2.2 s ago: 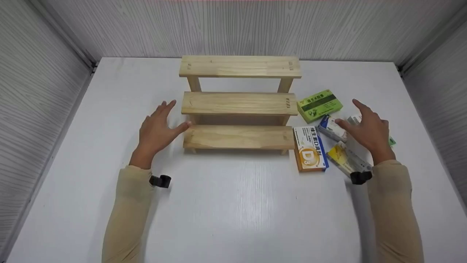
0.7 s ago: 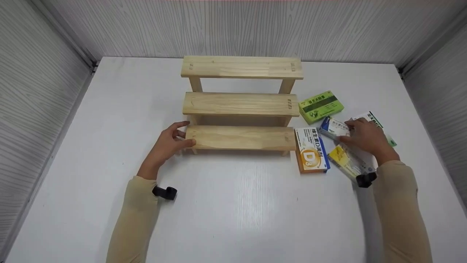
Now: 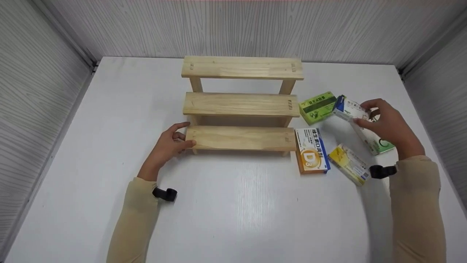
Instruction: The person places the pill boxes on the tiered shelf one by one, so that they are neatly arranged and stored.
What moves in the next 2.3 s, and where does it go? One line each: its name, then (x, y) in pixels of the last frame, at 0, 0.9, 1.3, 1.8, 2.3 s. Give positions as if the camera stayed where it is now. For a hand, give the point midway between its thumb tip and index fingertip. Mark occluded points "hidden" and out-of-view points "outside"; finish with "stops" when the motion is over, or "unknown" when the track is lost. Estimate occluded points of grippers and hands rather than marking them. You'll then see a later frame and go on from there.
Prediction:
small blue and white vitamin E box: (352, 111) (331, 60) (308, 52) (287, 59) (280, 63)
right hand: (353, 109) (336, 63) (312, 53) (291, 58) (283, 61)

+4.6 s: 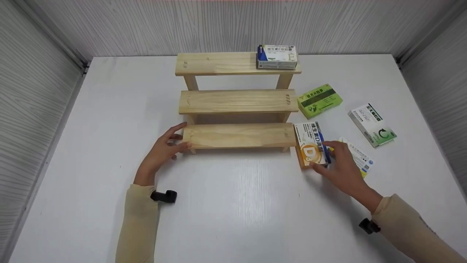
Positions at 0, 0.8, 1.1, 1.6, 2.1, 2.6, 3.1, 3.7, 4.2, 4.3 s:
orange and white vitamin D3 box: (311, 145) (310, 144) (310, 144) (310, 145) (313, 145) (332, 131) (335, 113) (322, 90) (280, 84) (275, 81)
right hand: (312, 150) (308, 152) (307, 152) (307, 154) (312, 154) (337, 138) (345, 124) (336, 102) (299, 92) (293, 90)

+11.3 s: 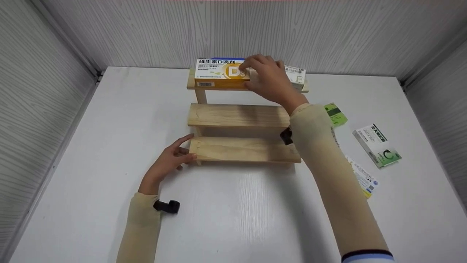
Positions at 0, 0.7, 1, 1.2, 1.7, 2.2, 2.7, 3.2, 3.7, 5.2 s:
small blue and white vitamin E box: (293, 76) (283, 74) stops
right hand: (238, 74) (264, 62) (287, 59) (300, 60) (322, 71) (336, 84) (353, 106) (356, 135) (359, 156) (359, 179)

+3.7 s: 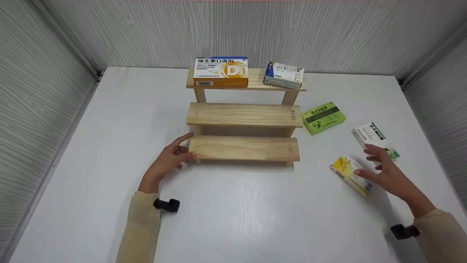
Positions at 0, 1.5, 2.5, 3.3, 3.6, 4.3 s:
yellow and white pill box: (352, 175) (352, 175) (353, 143) (320, 126) (302, 120) (281, 113)
right hand: (357, 154) (358, 177) (360, 144) (325, 125) (307, 119) (289, 111)

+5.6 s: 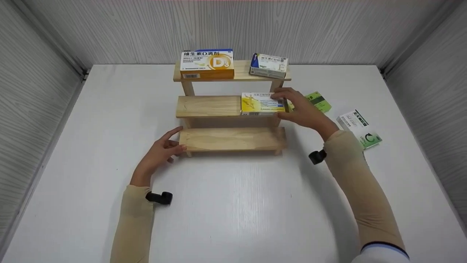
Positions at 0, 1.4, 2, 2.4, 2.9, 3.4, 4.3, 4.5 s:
right hand: (270, 103) (355, 89) (365, 100) (367, 114) (363, 128) (361, 129) (366, 126) (366, 124)

